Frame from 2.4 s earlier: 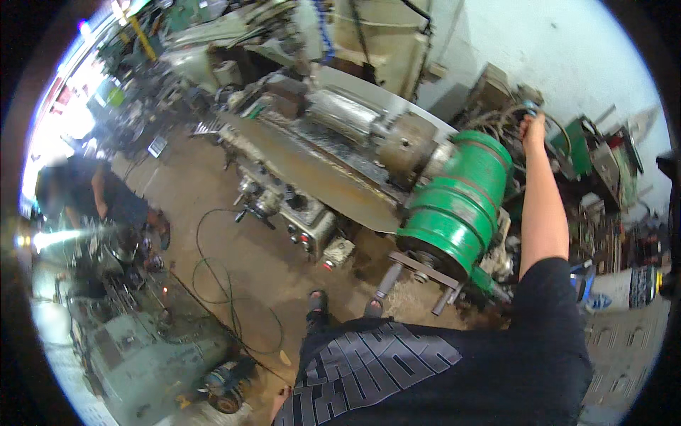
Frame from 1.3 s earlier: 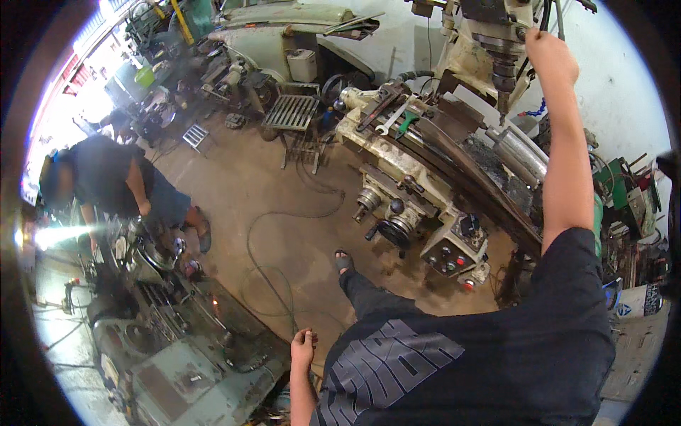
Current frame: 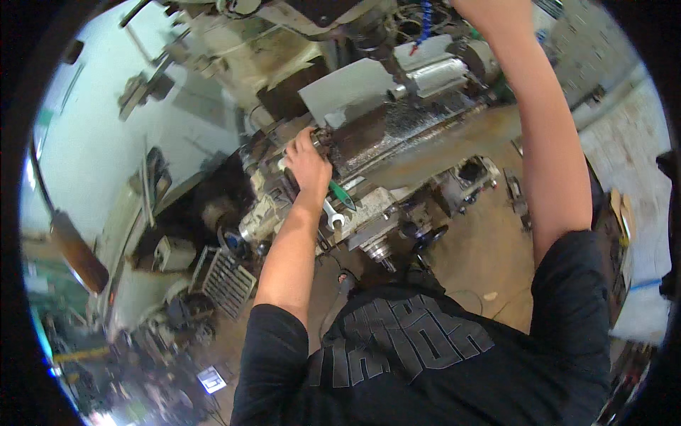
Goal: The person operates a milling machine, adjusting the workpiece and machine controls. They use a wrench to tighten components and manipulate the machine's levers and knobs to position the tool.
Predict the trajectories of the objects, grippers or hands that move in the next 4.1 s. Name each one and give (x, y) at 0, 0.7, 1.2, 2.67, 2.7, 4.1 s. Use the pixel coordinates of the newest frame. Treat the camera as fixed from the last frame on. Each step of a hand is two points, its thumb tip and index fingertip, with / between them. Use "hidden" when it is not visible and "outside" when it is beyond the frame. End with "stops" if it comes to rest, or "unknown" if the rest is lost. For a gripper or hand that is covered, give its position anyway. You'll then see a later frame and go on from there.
dark red pipe wrench: (291, 185) (291, 185) (291, 185) (313, 158) (312, 158) (323, 152)
left hand: (323, 153)/(310, 129) (316, 127)/(323, 134) (313, 135)/(308, 133) (307, 134)/(307, 144) (307, 134)/(309, 143) (309, 131)/(316, 135)
right hand: outside outside outside (329, 167)/(338, 157) (325, 166)/(336, 156) (345, 167)/(353, 167)

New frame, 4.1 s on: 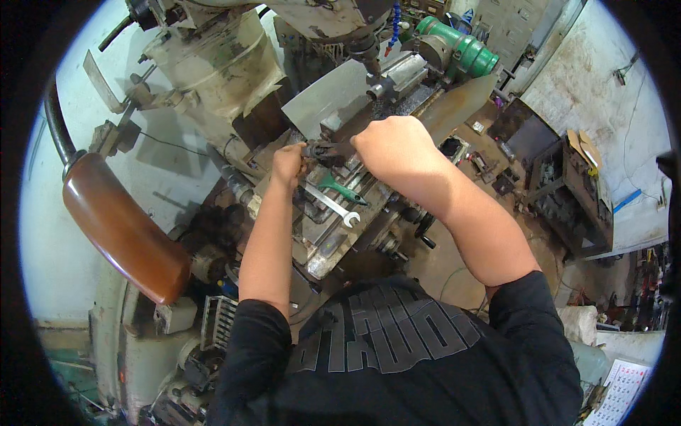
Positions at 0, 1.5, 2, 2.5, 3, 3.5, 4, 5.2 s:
dark red pipe wrench: (333, 151) (347, 196) (322, 147) (359, 177) (354, 182) (335, 150) (342, 153) (295, 199)
left hand: (300, 144)/(306, 147) (299, 157)/(297, 146) (300, 148)/(310, 147) (305, 150)/(305, 143) (304, 152)/(303, 138) (298, 146)/(307, 146) (298, 147)/(306, 145) (252, 176)/(251, 167)
right hand: (369, 152)/(374, 153) (369, 224)/(377, 217) (352, 142)/(358, 145) (379, 200)/(397, 199) (374, 210)/(387, 213) (361, 154)/(382, 156) (380, 157)/(384, 153) (325, 221)/(323, 210)

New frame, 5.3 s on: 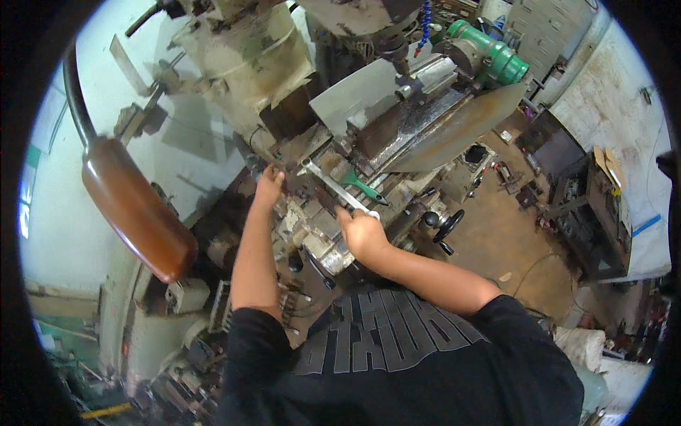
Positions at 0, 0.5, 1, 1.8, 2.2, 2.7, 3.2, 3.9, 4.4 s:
dark red pipe wrench: (318, 195) (319, 200) (325, 200) (339, 210) stops
feed lever with brown handle: (138, 210) (110, 230) (99, 213) (85, 238) (81, 266) (83, 232) (68, 221) (143, 147) (137, 145)
left hand: (282, 173)/(274, 163) (99, 177)/(127, 114) (85, 140)/(94, 165) (72, 161)/(96, 146) (74, 179)/(86, 194) (84, 166)/(97, 185) (79, 170)/(87, 170) (151, 100)/(156, 117) (150, 110)/(137, 128)
right hand: (345, 226)/(340, 208) (347, 247)/(337, 221) (352, 242)/(344, 220) (421, 224)/(420, 224) (463, 231)/(463, 230) (477, 240)/(475, 238) (504, 258)/(503, 257) (525, 309)/(524, 314) (533, 253)/(531, 256)

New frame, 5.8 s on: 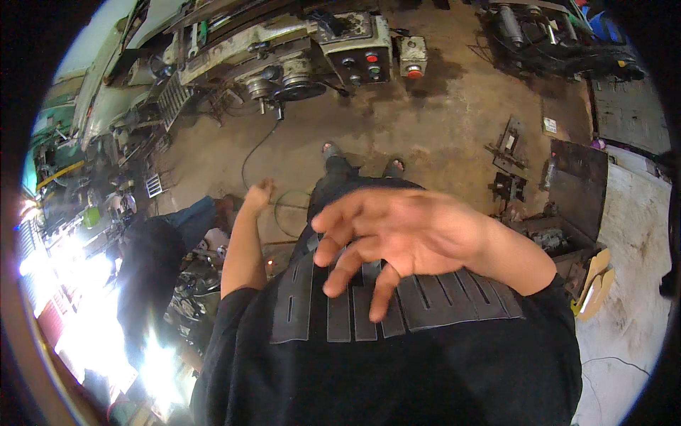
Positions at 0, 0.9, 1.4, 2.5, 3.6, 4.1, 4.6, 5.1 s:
left hand: (272, 184)/(271, 187) (301, 157)/(300, 160) (347, 157)/(344, 157) (318, 165)/(319, 162) (254, 198)/(258, 201) (266, 179)/(268, 178) (272, 193)/(271, 191) (289, 196)/(288, 189)
right hand: (399, 179)/(348, 199) (238, 263)/(233, 277) (151, 259)/(154, 242) (159, 376)/(159, 373) (363, 105)/(364, 108) (427, 61)/(429, 68) (396, 35)/(401, 37) (383, 19)/(391, 18)

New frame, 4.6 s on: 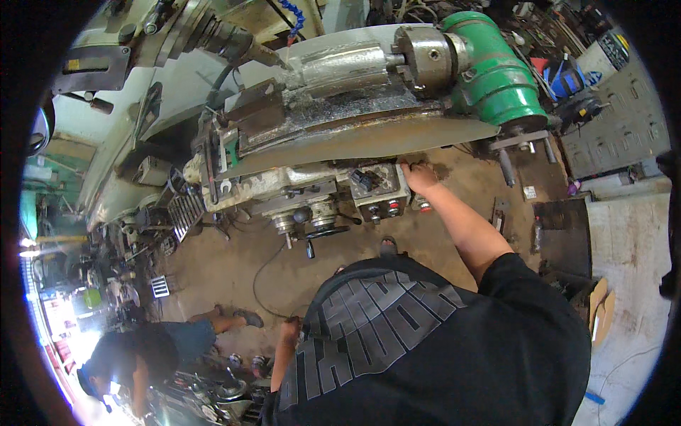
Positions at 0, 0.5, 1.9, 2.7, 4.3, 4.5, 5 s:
left hand: (301, 317)/(298, 313) (316, 318)/(314, 312) (303, 334)/(303, 330) (305, 348)/(306, 341) (329, 341)/(326, 334) (330, 339)/(330, 328) (309, 328)/(314, 323)
right hand: (403, 168)/(405, 167) (394, 158)/(398, 151) (374, 202)/(374, 212) (397, 160)/(408, 160) (404, 159)/(413, 156) (417, 160)/(426, 158) (425, 278)/(425, 275)

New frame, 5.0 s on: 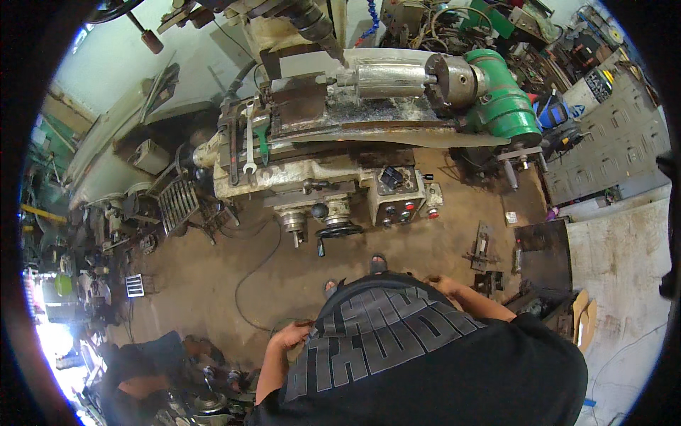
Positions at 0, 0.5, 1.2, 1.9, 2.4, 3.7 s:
small black handheld device: (392, 178) (392, 178) (392, 178) (397, 176) (375, 228) (261, 290)
left hand: (313, 330)/(316, 327) (302, 309)/(297, 308) (310, 367)/(310, 366) (368, 360)/(364, 356) (348, 346)/(350, 349) (388, 356)/(390, 354)
right hand: (427, 283)/(425, 281) (422, 275)/(423, 273) (420, 266)/(420, 263) (392, 179)/(398, 165) (374, 234)/(370, 222) (268, 293)/(263, 289)

